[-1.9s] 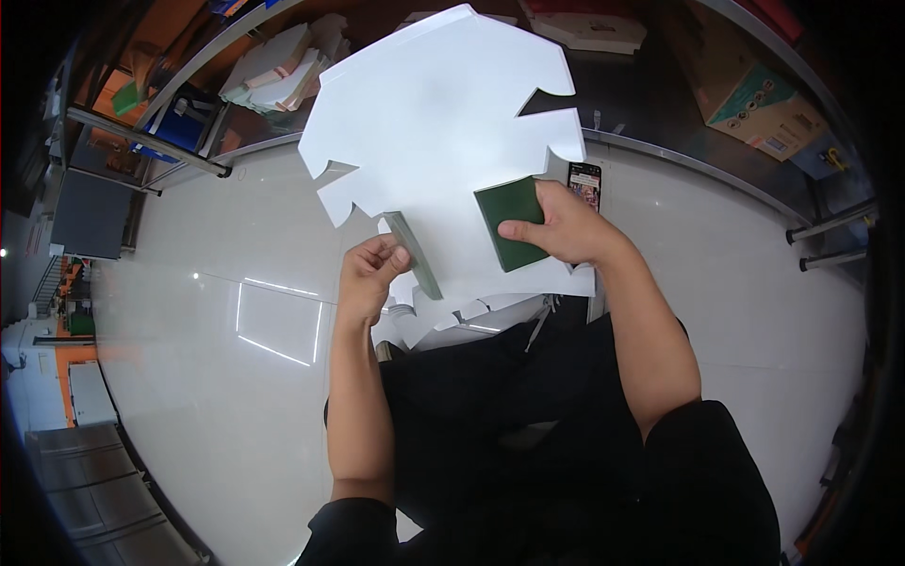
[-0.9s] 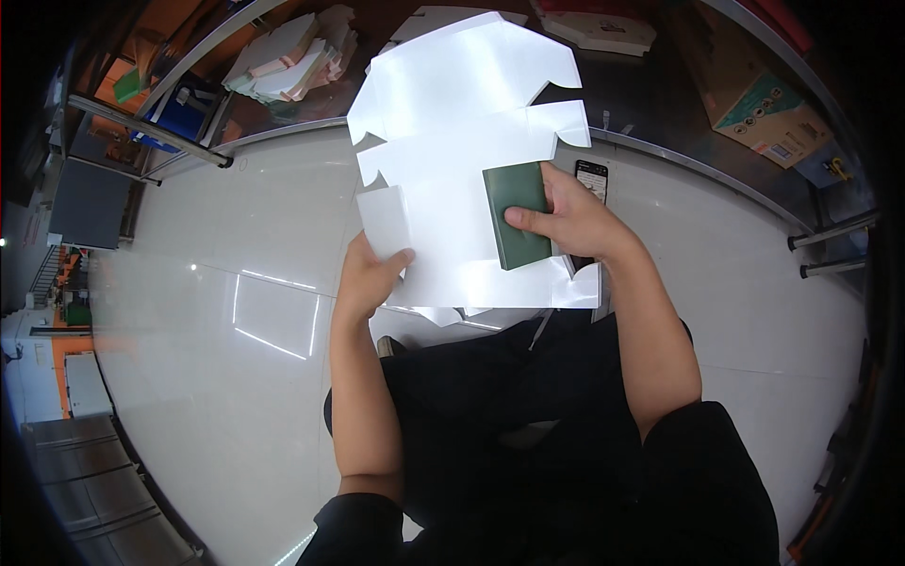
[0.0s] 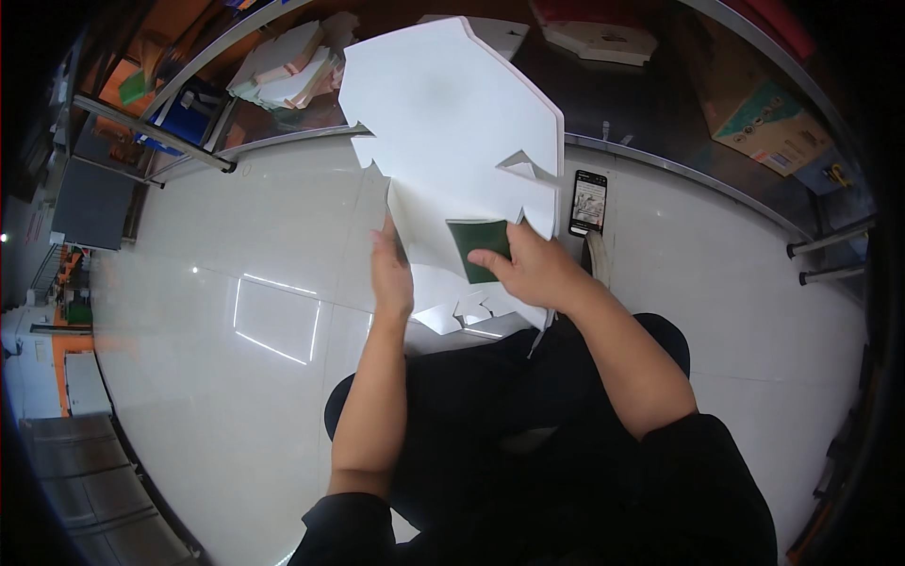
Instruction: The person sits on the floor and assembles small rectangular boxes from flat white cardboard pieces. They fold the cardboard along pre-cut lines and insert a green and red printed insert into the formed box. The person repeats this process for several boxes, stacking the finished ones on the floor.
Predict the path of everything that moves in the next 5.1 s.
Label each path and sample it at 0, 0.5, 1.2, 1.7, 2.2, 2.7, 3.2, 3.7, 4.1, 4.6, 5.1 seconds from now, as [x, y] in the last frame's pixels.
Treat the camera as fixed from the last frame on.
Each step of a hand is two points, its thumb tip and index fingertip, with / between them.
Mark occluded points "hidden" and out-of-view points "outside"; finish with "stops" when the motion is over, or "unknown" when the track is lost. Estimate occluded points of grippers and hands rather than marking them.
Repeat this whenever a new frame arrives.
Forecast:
stack of white cardboard box blanks: [455, 173] [451, 179] [339, 288] [470, 194] [460, 193] [441, 175] [436, 175] [481, 195] [425, 183] [423, 171] [420, 175]
left hand: [401, 226]/[398, 207] [417, 238]/[412, 234] [330, 250]/[371, 224] [345, 221]/[409, 211] [410, 241]/[415, 228] [402, 238]/[381, 225] [395, 240]/[368, 225] [442, 269]/[438, 247] [378, 254]/[353, 224] [391, 243]/[367, 229] [324, 230]/[333, 207]
right hand: [472, 257]/[501, 246] [493, 254]/[497, 223] [441, 320]/[421, 270] [488, 235]/[501, 187] [498, 239]/[499, 199] [494, 250]/[490, 213] [525, 179]/[532, 164] [521, 184]/[535, 176] [496, 200]/[495, 194] [499, 197]/[492, 178] [517, 207]/[512, 173]

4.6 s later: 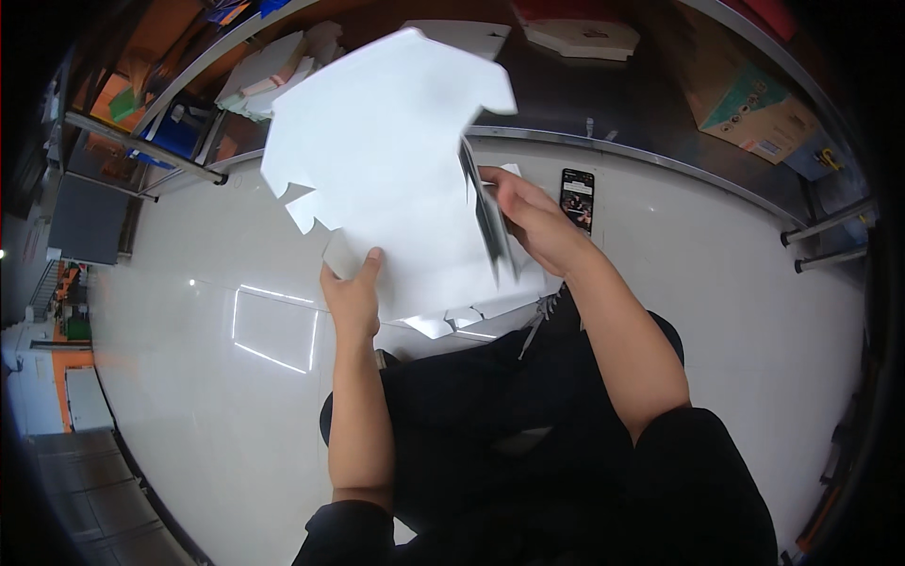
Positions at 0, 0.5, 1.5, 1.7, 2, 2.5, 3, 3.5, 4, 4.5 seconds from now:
stack of white cardboard box blanks: [403, 177] [400, 181] [382, 186] [382, 191] [392, 208] [447, 127] [441, 135] [463, 130] [464, 124] [458, 130]
left hand: [375, 250]/[351, 237] [308, 240]/[317, 217] [317, 240]/[324, 227] [333, 238]/[331, 229] [330, 242]/[333, 239] [309, 244]/[348, 214] [357, 238]/[353, 234] [348, 245]/[382, 238] [359, 237]/[379, 239] [371, 238]/[368, 225]
right hand: [477, 199]/[472, 180] [498, 208]/[493, 174] [494, 240]/[471, 197] [502, 232]/[486, 198] [490, 242]/[476, 213] [528, 182]/[529, 156] [519, 191]/[519, 168] [538, 185]/[536, 161] [533, 184]/[533, 161] [529, 187]/[525, 166]

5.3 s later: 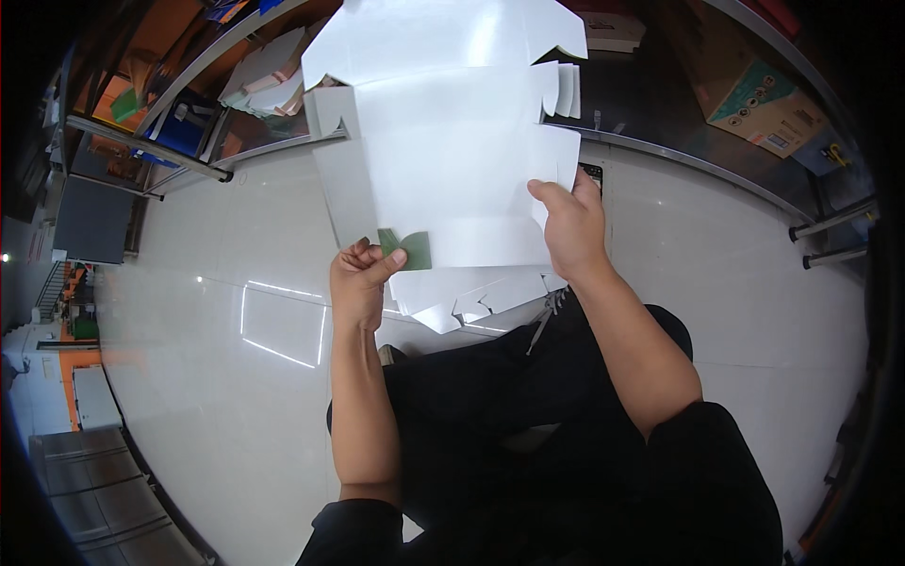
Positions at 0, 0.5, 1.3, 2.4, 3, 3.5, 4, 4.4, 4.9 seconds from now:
stack of white cardboard box blanks: [450, 127] [403, 166] [327, 179] [371, 192] [449, 233] [447, 238] [456, 231] [445, 229] [454, 230]
left hand: [396, 251]/[389, 245] [308, 291]/[344, 256] [314, 252]/[310, 248] [333, 242]/[347, 240] [476, 286]/[461, 285] [644, 540]/[642, 540] [658, 516]/[675, 490] [699, 446]/[705, 419] [557, 460]/[555, 452]
right hand: [533, 184]/[526, 161] [498, 221]/[481, 181] [479, 215]/[503, 164] [466, 265]/[477, 232] [515, 214]/[520, 203] [455, 239]/[456, 226] [449, 262]/[451, 247] [436, 317]/[426, 309] [421, 312]/[414, 294]

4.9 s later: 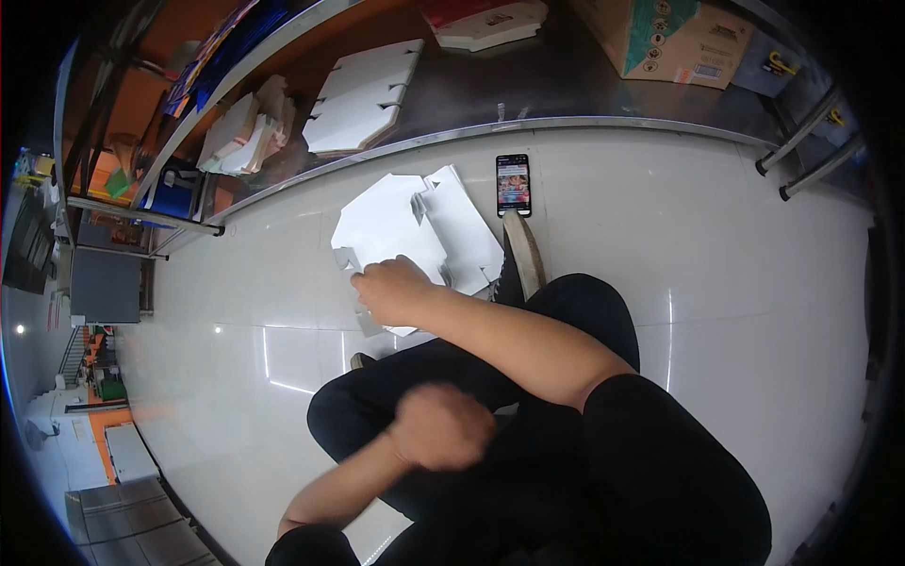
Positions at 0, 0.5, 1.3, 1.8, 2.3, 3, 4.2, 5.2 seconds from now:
stack of white cardboard box blanks: [389, 243] [314, 264] stops
red, green and white cardboard box: hidden hidden [410, 241] [359, 258] [377, 218] [353, 221] [317, 231] [340, 248]
left hand: [488, 435]/[483, 427] [538, 478]/[552, 469] [376, 286]/[357, 279] [335, 269]/[333, 267] [403, 272]/[376, 249] [364, 261]/[328, 243] [318, 260]/[308, 257] [287, 259]/[305, 251]
right hand: [363, 318]/[358, 304] [366, 550]/[295, 522] [476, 462]/[476, 417] [388, 353]/[385, 337] [390, 198]/[392, 197] [372, 227]/[378, 196] [368, 267]/[361, 261] [385, 277]/[379, 247]

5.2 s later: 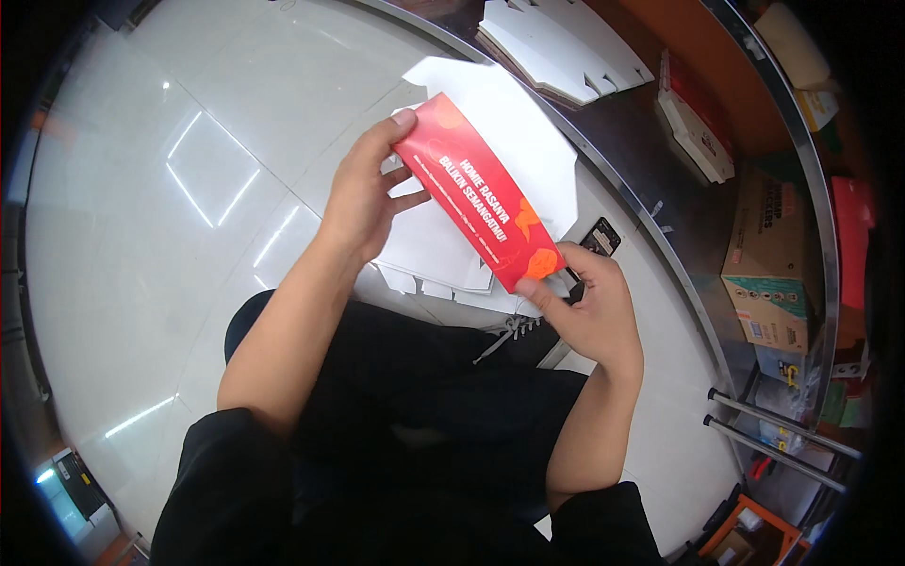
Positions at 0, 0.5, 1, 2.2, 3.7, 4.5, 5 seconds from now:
red, green and white cardboard box: [488, 184] [542, 200] [536, 201] [524, 217] [566, 165] [505, 133] [482, 159]
left hand: [415, 120]/[404, 117] [501, 243]/[511, 181] [484, 225]/[507, 188] [490, 237]/[493, 171] [514, 260]/[525, 172] [359, 107]/[379, 92] [394, 111]/[372, 101]
right hand: [519, 281]/[535, 238] [585, 220]/[572, 210] [613, 217]/[606, 215] [534, 236]/[558, 208] [529, 245]/[527, 238] [556, 235]/[575, 179] [589, 235]/[577, 190]

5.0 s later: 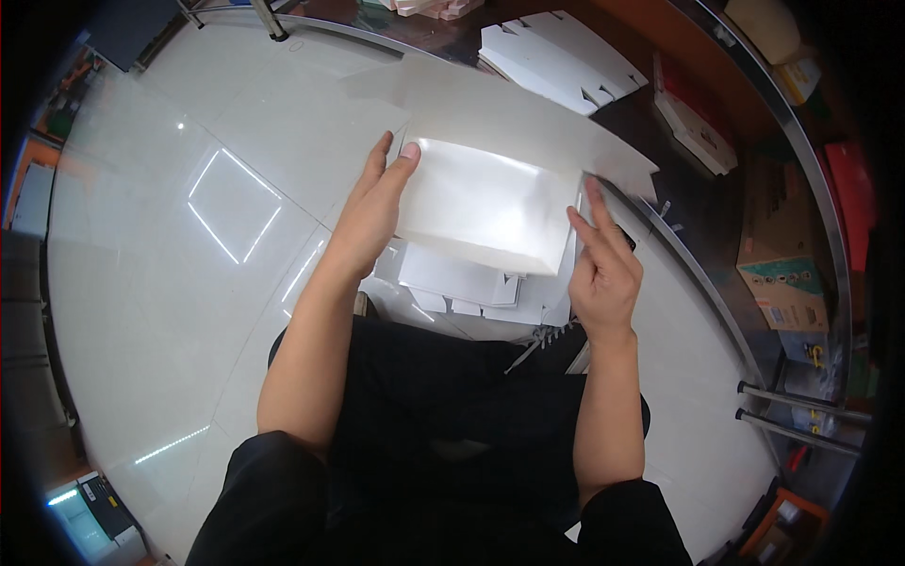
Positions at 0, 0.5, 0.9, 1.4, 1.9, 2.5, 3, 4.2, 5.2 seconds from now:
red, green and white cardboard box: [492, 184] [523, 222] [528, 216] [326, 124] [313, 176] stops
red, green and white cardboard box: hidden hidden hidden [472, 214] [472, 214] [485, 207] [547, 162] [587, 231] [550, 159]
left hand: [412, 149]/[391, 140] [480, 198]/[474, 171] [455, 178]/[449, 160] [278, 140]/[294, 146] [378, 172]/[350, 164] [426, 182]/[414, 162] [501, 205]/[499, 168] [524, 237]/[527, 173] [503, 193]/[469, 149]
right hand: [596, 241]/[579, 201] [517, 254]/[538, 206] [514, 262]/[527, 243] [591, 216]/[588, 219] [575, 216]/[578, 232] [548, 226]/[554, 227] [620, 204]/[630, 197] [537, 228]/[541, 226] [555, 229]/[564, 231]

